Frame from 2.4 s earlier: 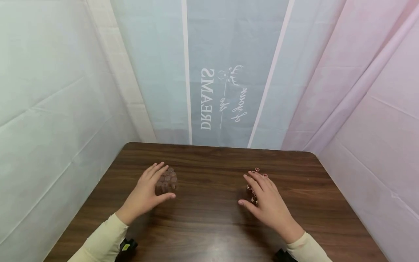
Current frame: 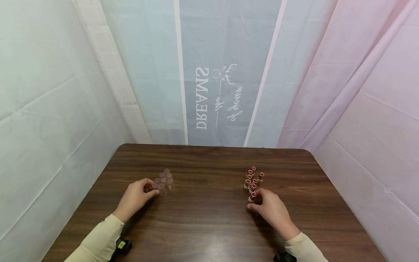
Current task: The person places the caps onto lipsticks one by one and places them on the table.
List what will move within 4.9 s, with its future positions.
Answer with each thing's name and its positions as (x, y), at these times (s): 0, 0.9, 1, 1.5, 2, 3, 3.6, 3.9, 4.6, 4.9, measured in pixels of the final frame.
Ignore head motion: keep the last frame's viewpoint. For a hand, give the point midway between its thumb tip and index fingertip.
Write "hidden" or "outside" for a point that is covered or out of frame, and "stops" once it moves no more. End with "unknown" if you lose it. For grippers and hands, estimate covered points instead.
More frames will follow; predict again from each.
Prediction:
clear plastic lipstick cap: (156, 187) (167, 182) (173, 181) (188, 182) (190, 183) (197, 172) (207, 178) (209, 179) (204, 187) (204, 185)
red lipstick in rose-gold tube: (253, 197) (253, 198) (253, 198) (255, 190) (230, 180) (210, 182) (209, 184) (210, 184) (204, 191) (204, 190)
left hand: (157, 191) (172, 186) (177, 185) (192, 186) (194, 188) (201, 174) (211, 179) (212, 181) (208, 190) (198, 188)
right hand: (255, 203) (255, 204) (254, 204) (258, 196) (231, 187) (212, 188) (211, 190) (211, 189) (207, 198) (207, 194)

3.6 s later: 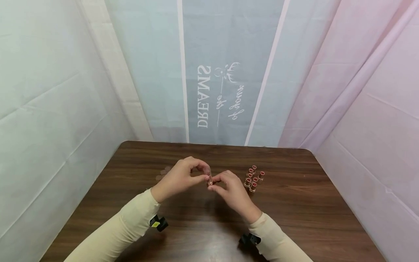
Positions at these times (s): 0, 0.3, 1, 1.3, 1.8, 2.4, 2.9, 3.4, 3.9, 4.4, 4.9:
clear plastic lipstick cap: (208, 175) (210, 176) (205, 184) (205, 183) (208, 155) (198, 149) (198, 154) stops
red lipstick in rose-gold tube: (210, 182) (211, 182) (205, 189) (206, 187) (207, 159) (197, 152) (198, 157) stops
left hand: (212, 177) (213, 179) (209, 187) (199, 186) (184, 178) (181, 177) (177, 174) (172, 172) (173, 173) (175, 174) (170, 172)
right hand: (211, 188) (212, 187) (208, 195) (208, 192) (208, 164) (199, 156) (200, 160) (201, 160) (214, 150) (229, 169) (245, 167)

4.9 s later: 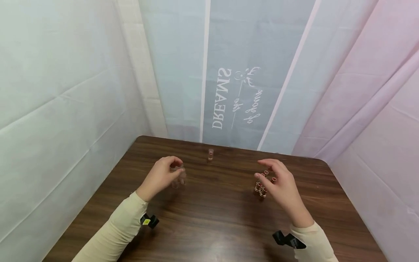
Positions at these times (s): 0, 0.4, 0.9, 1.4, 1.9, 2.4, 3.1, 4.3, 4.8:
clear plastic lipstick cap: (171, 175) (171, 175) (171, 175) (171, 174) (171, 173) (173, 163) (180, 166) (187, 172) (191, 176)
red lipstick in rose-gold tube: (274, 180) (274, 180) (274, 180) (274, 180) (274, 180) (274, 182) (274, 182) (251, 171) (229, 186)
left hand: (185, 169) (174, 169) (174, 175) (173, 177) (171, 173) (175, 167) (183, 170) (191, 177) (195, 181)
right hand: (261, 170) (267, 168) (281, 165) (283, 170) (282, 181) (276, 188) (276, 189) (250, 180) (229, 194)

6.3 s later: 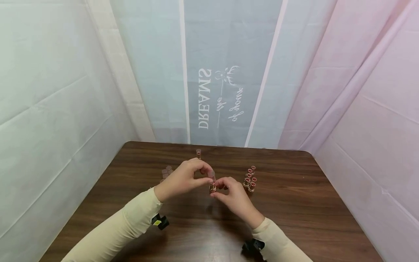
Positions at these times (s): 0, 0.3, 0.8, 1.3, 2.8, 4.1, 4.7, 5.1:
clear plastic lipstick cap: (211, 178) (213, 178) (213, 181) (212, 186) (212, 150) (207, 153) stops
red lipstick in rose-gold tube: (213, 187) (214, 186) (213, 187) (212, 191) (212, 154) (206, 157) stops
left hand: (215, 181) (216, 182) (216, 185) (214, 188) (191, 184) (177, 174) stops
right hand: (215, 193) (216, 192) (215, 193) (214, 196) (215, 159) (210, 162) (216, 149) (227, 153)

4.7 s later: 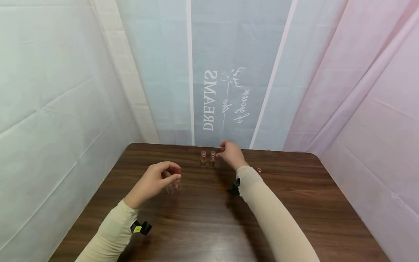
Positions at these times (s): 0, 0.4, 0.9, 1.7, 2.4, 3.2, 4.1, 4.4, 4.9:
clear plastic lipstick cap: (170, 189) (170, 189) (170, 189) (170, 189) (170, 186) (175, 180) (186, 182) stops
left hand: (183, 176) (184, 176) (183, 177) (180, 174) (170, 189) (176, 184) (190, 187) stops
right hand: (222, 151) (234, 156) (253, 176) (258, 172) (265, 168) (270, 175) (262, 189) stops

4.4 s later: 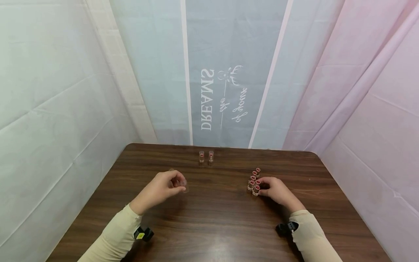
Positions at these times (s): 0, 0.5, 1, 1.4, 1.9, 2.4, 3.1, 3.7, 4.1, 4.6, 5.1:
clear plastic lipstick cap: (183, 184) (183, 185) (183, 184) (184, 185) (186, 187) (191, 187) (218, 182) (223, 191) (223, 193) (227, 189) (231, 185)
red lipstick in rose-gold tube: (258, 185) (258, 185) (262, 174) (246, 175) (225, 191) (222, 194) (221, 197) (223, 197) (223, 197) (227, 194) (229, 190)
left hand: (187, 188) (188, 189) (188, 189) (188, 189) (190, 192) (195, 192) (222, 186) (227, 194) (226, 196) (207, 193) (200, 198)
right hand: (260, 190) (260, 191) (264, 179) (248, 183) (227, 199) (224, 203) (223, 204) (225, 202) (224, 203) (227, 201) (230, 196)

